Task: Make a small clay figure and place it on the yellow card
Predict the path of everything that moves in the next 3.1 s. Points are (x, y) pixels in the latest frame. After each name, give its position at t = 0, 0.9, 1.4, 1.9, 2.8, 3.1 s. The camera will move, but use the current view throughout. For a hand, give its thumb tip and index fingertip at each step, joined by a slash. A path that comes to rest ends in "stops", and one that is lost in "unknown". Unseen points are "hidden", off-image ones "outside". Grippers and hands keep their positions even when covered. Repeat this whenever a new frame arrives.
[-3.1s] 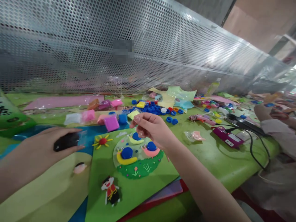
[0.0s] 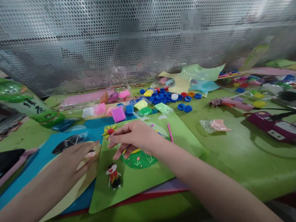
small clay head with black hair: (91, 154) (91, 154) (91, 154) (87, 156) (75, 144) (94, 149)
small cartoon figure in red vest: (114, 176) (117, 165) (90, 168) (64, 170) stops
left hand: (92, 154)/(98, 145) (119, 174)/(116, 153) unknown
right hand: (107, 141)/(110, 143) (117, 119)/(126, 131) (114, 131)/(130, 140) (116, 139)/(118, 144) (110, 145)/(110, 150) (110, 148)/(104, 154)

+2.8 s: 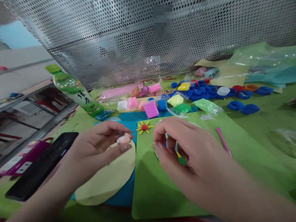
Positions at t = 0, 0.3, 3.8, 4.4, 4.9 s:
small clay head with black hair: (123, 139) (132, 143) (139, 174) (135, 175) (135, 170)
left hand: (127, 140)/(125, 135) (145, 152)/(142, 147) (141, 188)/(133, 179) (140, 189)/(133, 176) (140, 181)/(138, 167)
right hand: (159, 146)/(162, 153) (156, 149)/(150, 155) (145, 173)/(147, 149) unknown

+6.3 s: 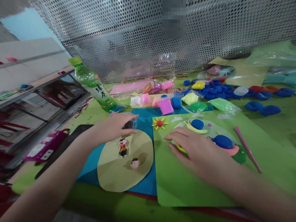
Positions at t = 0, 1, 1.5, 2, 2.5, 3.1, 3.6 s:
black clay in clear plastic bag: (129, 125) (159, 145) (160, 148) (161, 146) (162, 149) (164, 151) (141, 126)
left hand: (138, 130)/(139, 115) (177, 158)/(182, 111) (179, 162)/(182, 112) (172, 163)/(168, 114) (177, 166)/(175, 120) (180, 163)/(178, 125) (149, 131)/(149, 110)
right hand: (172, 144)/(166, 144) (172, 145)/(170, 146) (171, 145)/(171, 148) (178, 130)/(175, 141) (177, 142)/(174, 145) (185, 143)/(177, 151) (192, 121)/(184, 123)

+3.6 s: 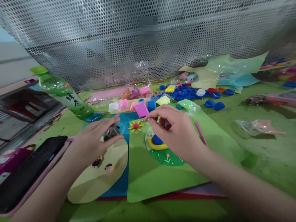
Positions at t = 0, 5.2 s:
black clay in clear plastic bag: (112, 131) (105, 132)
small clay head with black hair: (109, 168) (136, 167)
right hand: (150, 122)/(144, 125) (128, 157)/(126, 146)

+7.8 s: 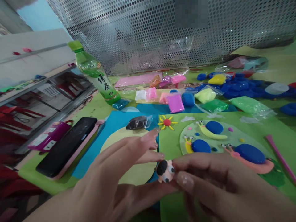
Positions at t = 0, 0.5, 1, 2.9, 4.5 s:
small clay head with black hair: (165, 171) (171, 177) (171, 176) (132, 175) hidden
left hand: (166, 180)/(154, 160) (177, 186)/(161, 168) unknown
right hand: (160, 183)/(153, 182) (165, 189)/(167, 190) (168, 187)/(164, 185) (175, 164)/(172, 174) outside

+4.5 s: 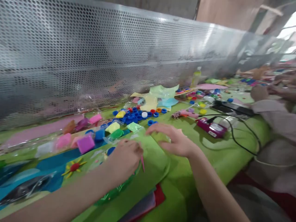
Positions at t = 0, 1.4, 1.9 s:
peach clay in clear plastic bag: (180, 131) (128, 142) (126, 144)
left hand: (141, 159)/(140, 156) (126, 143)/(122, 146) (127, 144)/(123, 144)
right hand: (159, 138)/(160, 131) (130, 145)/(125, 138) (129, 150)/(127, 143)

